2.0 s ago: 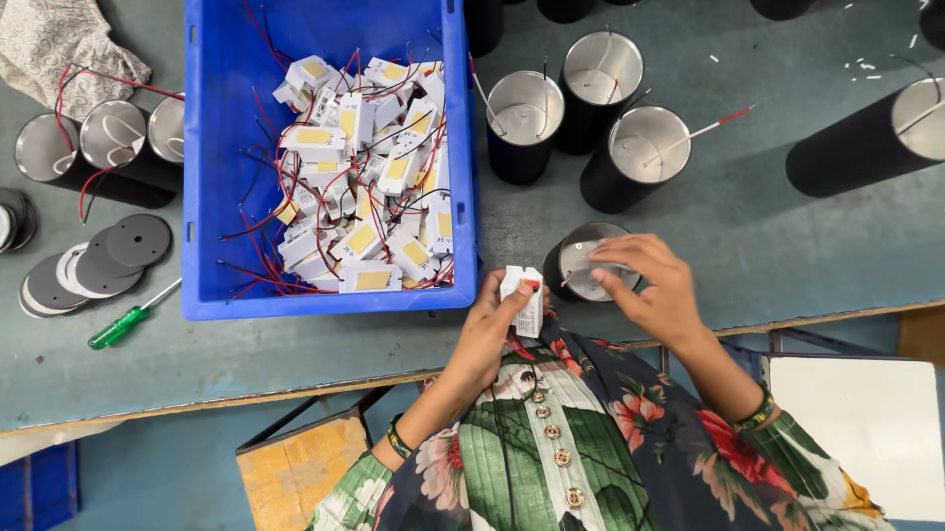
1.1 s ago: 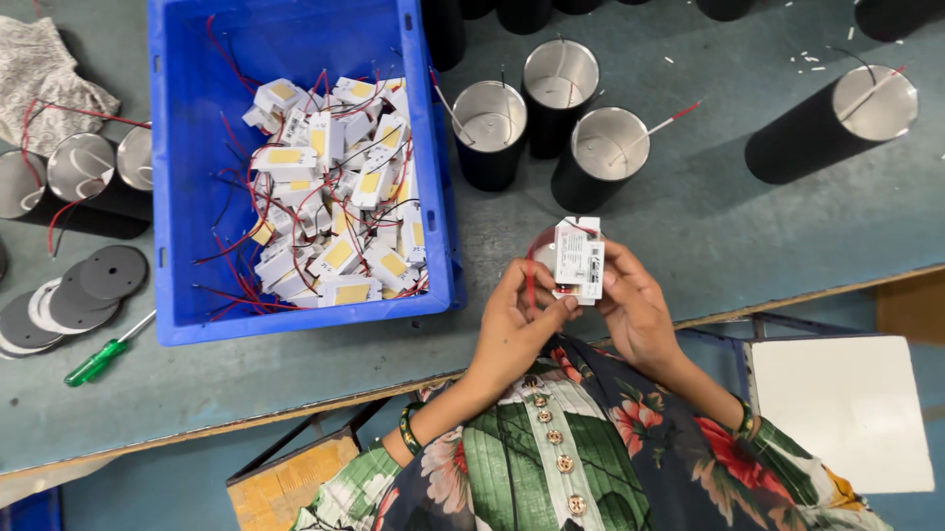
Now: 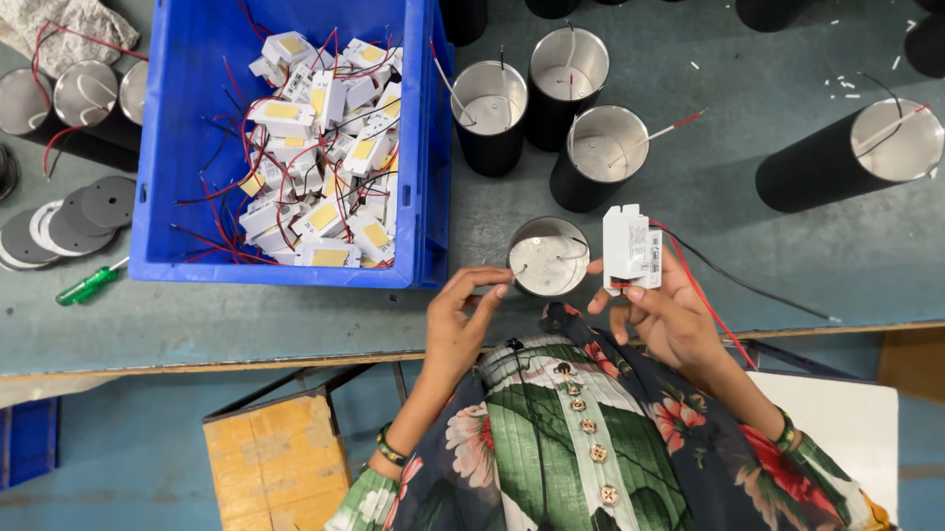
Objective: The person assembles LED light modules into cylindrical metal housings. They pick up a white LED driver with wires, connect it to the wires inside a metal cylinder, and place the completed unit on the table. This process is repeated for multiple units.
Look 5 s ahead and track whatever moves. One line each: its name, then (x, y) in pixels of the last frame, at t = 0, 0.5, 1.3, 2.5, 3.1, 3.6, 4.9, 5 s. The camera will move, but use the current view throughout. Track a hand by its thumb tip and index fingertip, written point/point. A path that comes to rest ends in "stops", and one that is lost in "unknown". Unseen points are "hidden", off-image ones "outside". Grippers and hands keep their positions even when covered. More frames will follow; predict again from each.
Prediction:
white LED driver with red and black wires: (631, 251) (633, 276) (615, 279) (601, 276) (597, 275) (619, 271) (664, 202) (667, 197)
left hand: (503, 289)/(508, 277) (556, 300)/(555, 291) (570, 303)/(568, 299) (571, 304)/(562, 294) (573, 303)/(567, 289) (565, 273)/(568, 255) (603, 244)/(604, 228) (600, 247)/(599, 231)
right hand: (631, 286)/(620, 238) (629, 311)/(624, 268) (603, 311)/(629, 265) (588, 304)/(623, 260) (588, 303)/(620, 261) (607, 307)/(628, 265) (624, 207)/(625, 203) (634, 215)/(636, 211)

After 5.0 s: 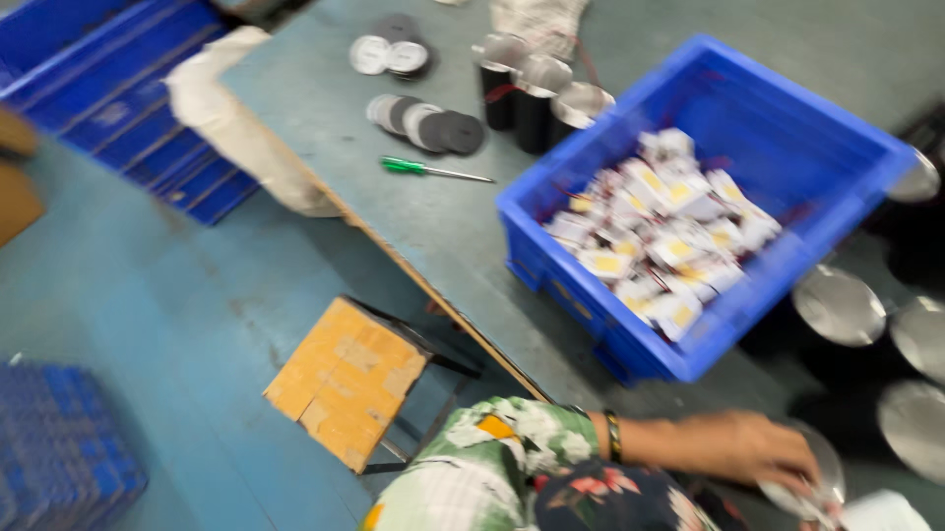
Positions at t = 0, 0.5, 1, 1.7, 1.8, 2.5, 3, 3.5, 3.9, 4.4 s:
white LED driver with red and black wires: (886, 516) outside outside (817, 530) (817, 530) (817, 524) (821, 520) (820, 492) (817, 485) (825, 481)
left hand: (805, 498)/(811, 483) (781, 520)/(773, 510) (781, 518)/(770, 506) (783, 514)/(770, 501) (781, 514)/(767, 500) (782, 517)/(771, 501) (787, 519)/(782, 504) (782, 485)/(796, 449) (777, 465)/(795, 453) (791, 461)/(797, 450)
right hand: (832, 498)/(832, 495) outside outside outside/(844, 530) outside/(844, 530) outside/(843, 523) outside/(837, 513) (789, 511)/(837, 471) (761, 487)/(851, 467) (870, 523)/(837, 461)

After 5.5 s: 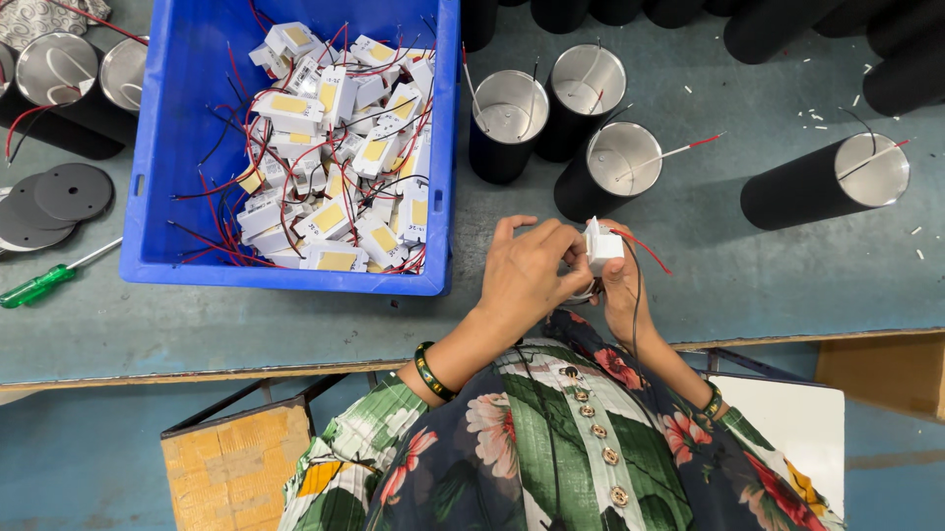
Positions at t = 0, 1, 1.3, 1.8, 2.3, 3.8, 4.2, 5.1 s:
white LED driver with red and black wires: (602, 246) (606, 243) (608, 242) (604, 243) (605, 244) (607, 245) (606, 245) (623, 206)
left hand: (587, 260)/(577, 254) (587, 255)/(578, 250) (588, 254)/(578, 250) (585, 256)/(578, 250) (587, 252)/(580, 246) (578, 261)/(575, 246) (585, 256)/(581, 245) (370, 183)/(370, 182)
right hand: (623, 262)/(595, 227) (628, 255)/(600, 228) (630, 254)/(601, 227) (627, 254)/(599, 226) (631, 255)/(605, 227) (636, 256)/(602, 230) (632, 255)/(604, 227) (598, 192)/(599, 178)

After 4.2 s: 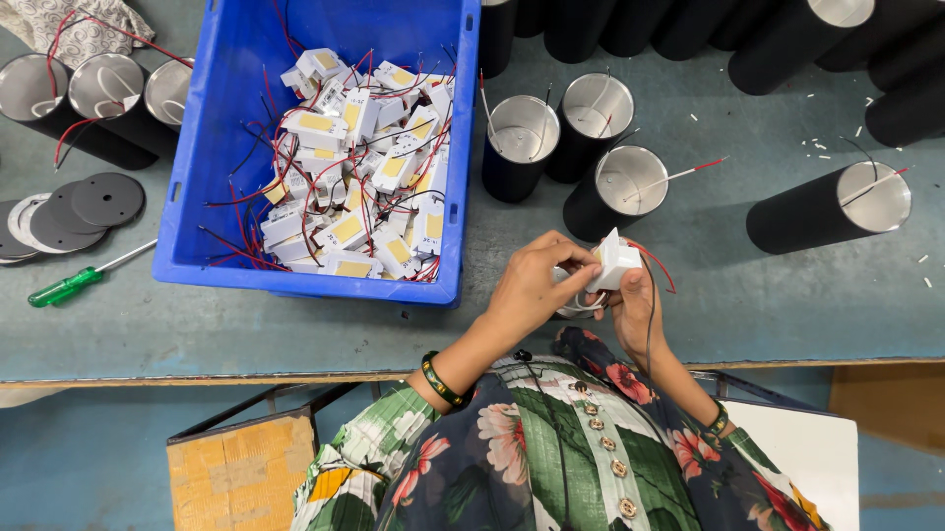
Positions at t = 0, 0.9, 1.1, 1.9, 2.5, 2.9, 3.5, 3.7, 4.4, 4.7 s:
white LED driver with red and black wires: (614, 263) (631, 226) (626, 219) (609, 247) (627, 254) (611, 247) (602, 271) (595, 272) (596, 243) (592, 242)
left hand: (594, 271)/(590, 261) (388, 197)/(388, 197) (388, 196)/(380, 189) (542, 294)/(535, 281) (580, 296)/(570, 285) (563, 285)/(561, 273) (566, 280)/(566, 267) (560, 274)/(559, 261) (601, 225)/(602, 216) (597, 225)/(603, 217)
right hand: (640, 273)/(612, 246) (606, 212)/(608, 199) (583, 195)/(586, 186) (618, 255)/(621, 231) (634, 256)/(649, 247) (613, 236)/(645, 225) (623, 236)/(630, 236) (610, 259)/(600, 239) (562, 251)/(567, 209) (559, 251)/(564, 208)

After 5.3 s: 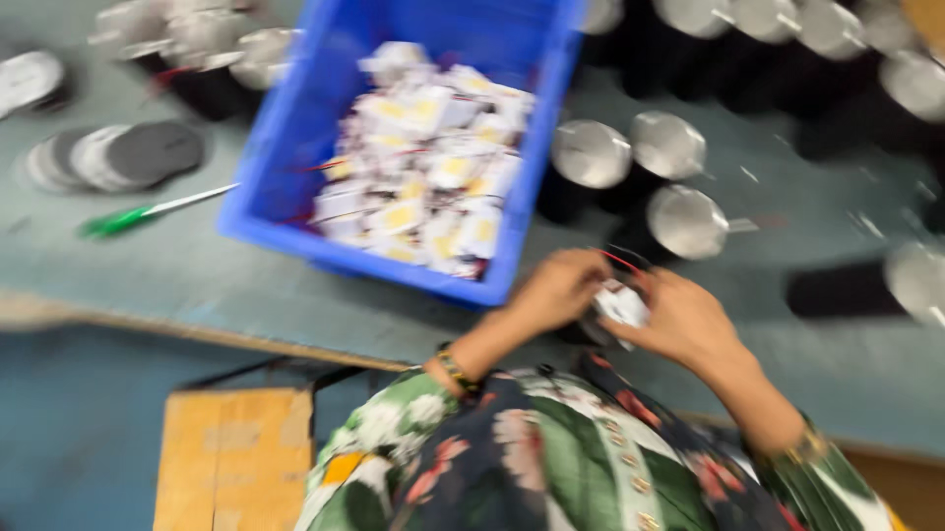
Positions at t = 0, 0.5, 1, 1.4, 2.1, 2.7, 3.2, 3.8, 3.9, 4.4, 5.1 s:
white LED driver with red and black wires: (622, 304) (619, 304) (610, 304) (611, 303) (604, 312) (602, 310) (607, 312) (610, 312) (606, 310) (596, 308) (597, 311)
left hand: (604, 285)/(605, 278) (595, 286)/(597, 277) (585, 286)/(586, 278) (586, 285)/(585, 277) (588, 297)/(601, 288) (588, 296)/(597, 292) (591, 293)/(600, 290) (593, 305)/(600, 295) (591, 308)/(596, 297) (563, 313)/(586, 300) (578, 320)/(587, 303)
right hand: (607, 326)/(630, 288) (622, 332)/(618, 280) (607, 303)/(624, 289) (603, 293)/(626, 282) (622, 317)/(614, 300) (621, 335)/(597, 327) (630, 349)/(631, 345) (619, 341)/(611, 330) (614, 337)/(608, 328) (601, 325)/(593, 314) (604, 314)/(589, 307)

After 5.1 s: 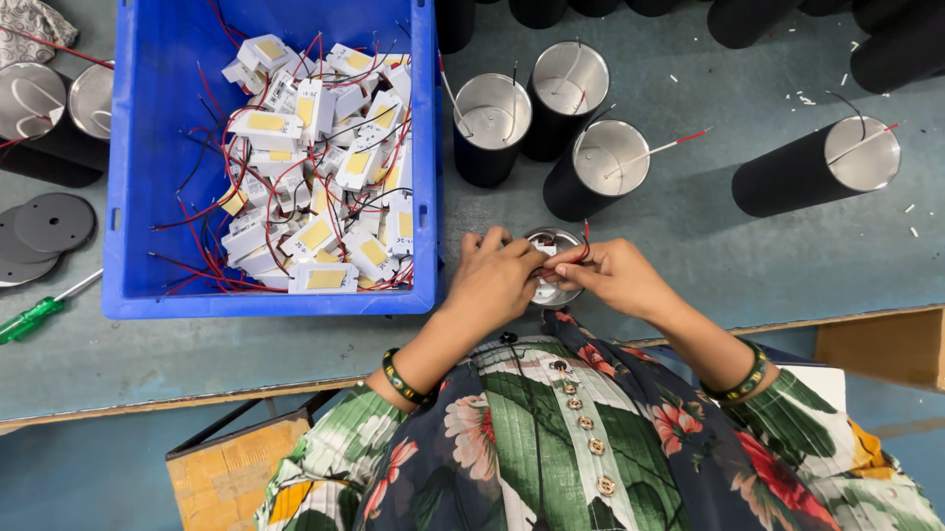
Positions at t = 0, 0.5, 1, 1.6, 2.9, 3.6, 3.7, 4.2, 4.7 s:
white LED driver with red and black wires: (551, 268) (554, 270) (555, 267) (548, 268) (549, 275) (549, 275) (549, 275) (556, 269) outside
black cylindrical metal housing: (549, 270) (550, 269) (550, 267) (550, 271) (548, 269) (542, 277) (544, 273) (593, 256) outside
left hand: (534, 284)/(539, 263) (529, 270)/(533, 269) (537, 273)/(532, 274) (535, 273)/(542, 240) (552, 316)/(523, 227) (548, 326)/(528, 230) (551, 324)/(545, 229) (589, 334)/(511, 243) (34, 203)/outside
right hand: (560, 269)/(544, 265) (585, 279)/(568, 257) (582, 289)/(573, 268) (574, 261)/(574, 232) (567, 243)/(570, 201) (567, 258)/(563, 235) (601, 237)/(596, 207) (677, 190)/(663, 182) (548, 200)/(540, 188)

